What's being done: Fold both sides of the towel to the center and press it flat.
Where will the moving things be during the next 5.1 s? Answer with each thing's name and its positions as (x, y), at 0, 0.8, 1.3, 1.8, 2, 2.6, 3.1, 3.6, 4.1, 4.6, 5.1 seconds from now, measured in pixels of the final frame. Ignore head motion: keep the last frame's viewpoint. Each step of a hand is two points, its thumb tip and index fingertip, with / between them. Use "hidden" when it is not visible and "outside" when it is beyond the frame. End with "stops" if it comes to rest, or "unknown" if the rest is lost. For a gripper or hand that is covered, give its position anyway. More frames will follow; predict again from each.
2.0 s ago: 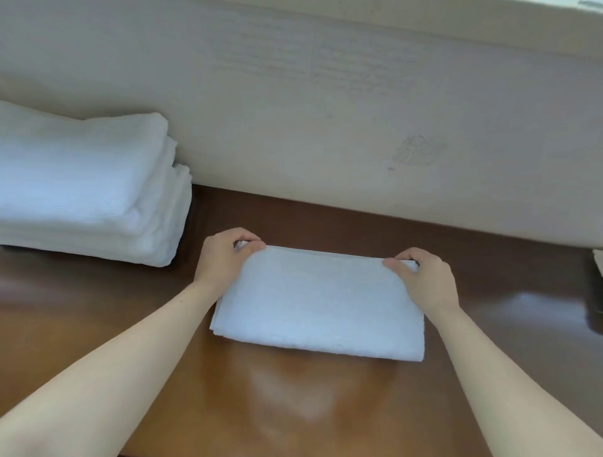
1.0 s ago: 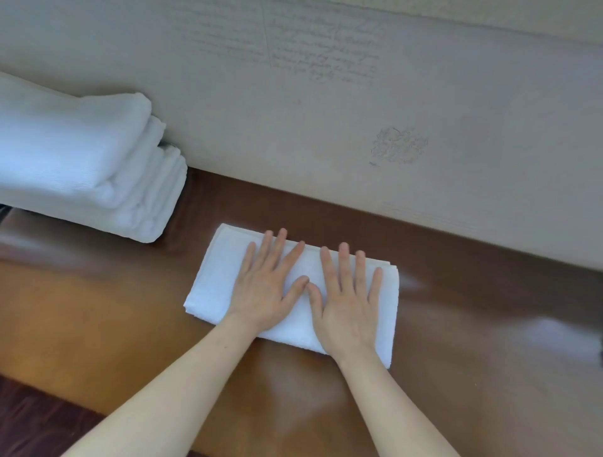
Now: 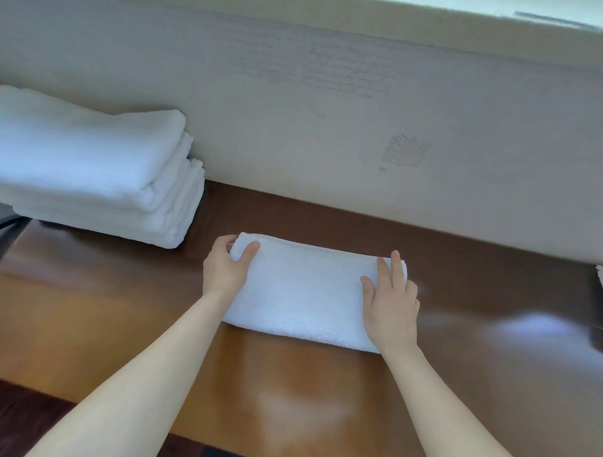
folded white towel: (313, 292) (296, 281) (103, 168) (80, 148) (88, 154) (88, 149) (81, 142) (96, 146) (100, 149) (109, 147) (109, 147)
left hand: (255, 241)/(237, 235) (226, 215)/(224, 234) outside outside outside outside outside outside outside outside/(31, 86) outside/(67, 90)
right hand: (368, 279)/(383, 261) (369, 241)/(379, 227) (138, 88)/(169, 91) (99, 81)/(136, 107) (118, 84)/(155, 99) (118, 100)/(164, 107) (121, 73)/(150, 73) (133, 94)/(177, 94) (127, 114)/(175, 116) (61, 104)/(108, 96) (40, 108)/(101, 88)

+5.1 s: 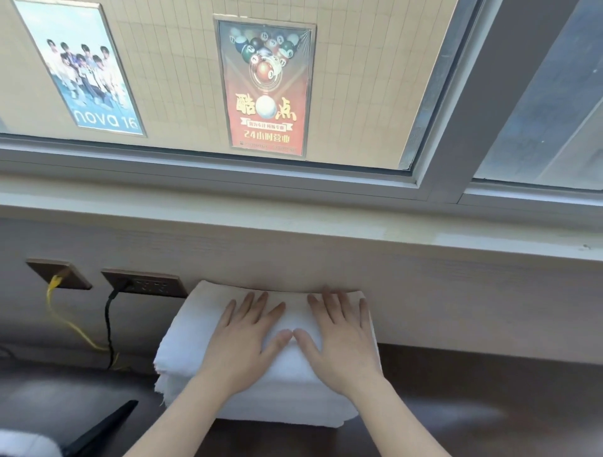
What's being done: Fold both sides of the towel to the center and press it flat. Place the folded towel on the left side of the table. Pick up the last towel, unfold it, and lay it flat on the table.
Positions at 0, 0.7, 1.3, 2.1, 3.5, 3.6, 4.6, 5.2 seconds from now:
left hand: (283, 332)/(281, 296) (265, 328)/(253, 298) outside outside outside outside outside outside
right hand: (301, 326)/(314, 293) (359, 339)/(379, 305) outside outside outside outside outside outside

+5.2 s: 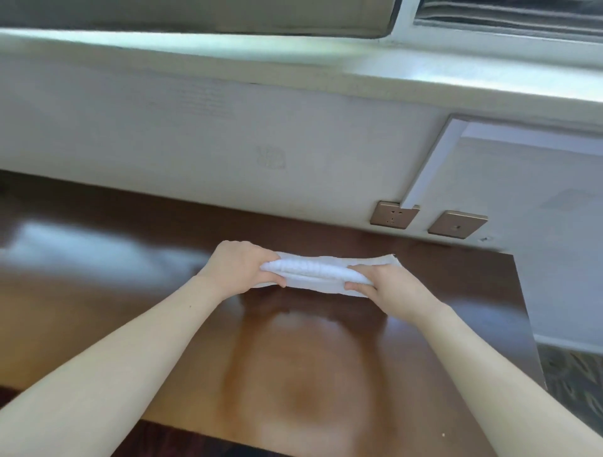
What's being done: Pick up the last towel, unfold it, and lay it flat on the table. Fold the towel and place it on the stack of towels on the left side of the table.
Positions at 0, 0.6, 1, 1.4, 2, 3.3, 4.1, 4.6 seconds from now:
folded white towel with frayed edge: (318, 273) (150, 316) outside outside outside outside outside outside
left hand: (289, 278)/(270, 267) (79, 320)/(60, 320) outside outside outside outside outside outside
right hand: (347, 281)/(346, 274) (170, 304)/(191, 302) outside outside outside outside outside outside

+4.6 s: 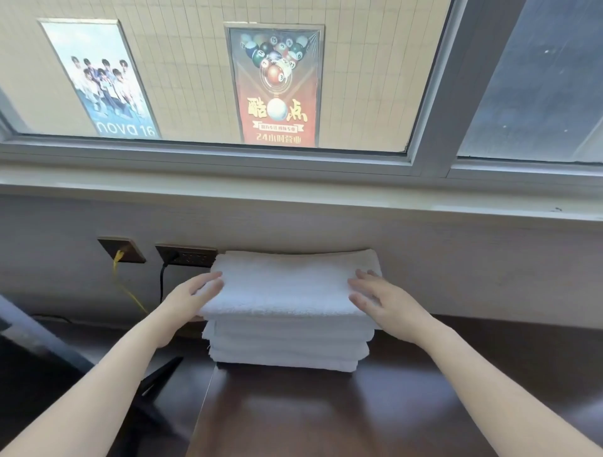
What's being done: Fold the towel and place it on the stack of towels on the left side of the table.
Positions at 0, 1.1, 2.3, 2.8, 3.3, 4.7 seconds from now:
folded white towel with frayed edge: (290, 284) (293, 273) (300, 280) (308, 280) (301, 280) (301, 281)
left hand: (228, 275)/(224, 267) (236, 247)/(228, 250) (348, 321)/(342, 283) (354, 323)/(347, 287) (360, 269)/(353, 251) (352, 280)/(347, 258)
right hand: (352, 295)/(348, 277) (377, 265)/(383, 273) (372, 281)/(364, 274) (393, 271)/(374, 273) (371, 271)/(365, 262) (374, 293)/(350, 293)

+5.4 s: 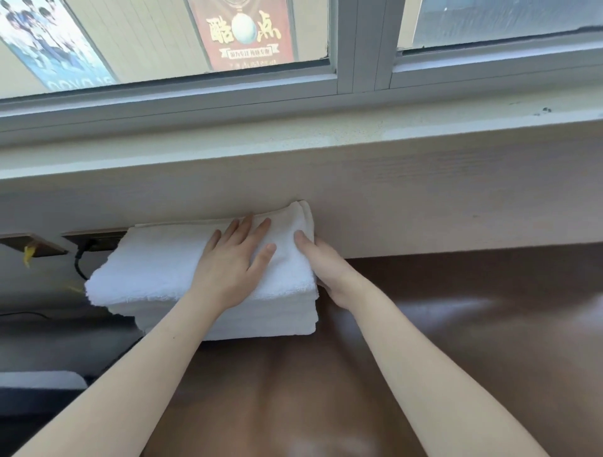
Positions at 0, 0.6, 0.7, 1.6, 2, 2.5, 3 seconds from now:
left hand: (268, 244)/(266, 219) (123, 228)/(123, 258) (121, 223)/(122, 250) (234, 251)/(229, 226) (188, 257)/(185, 235) (184, 269)/(183, 241) (214, 305)/(209, 267)
right hand: (296, 231)/(290, 235) (297, 236)/(297, 248) (299, 235)/(297, 246) (281, 243)/(296, 216) (270, 249)/(292, 220) (275, 252)/(290, 222) (225, 286)/(249, 254)

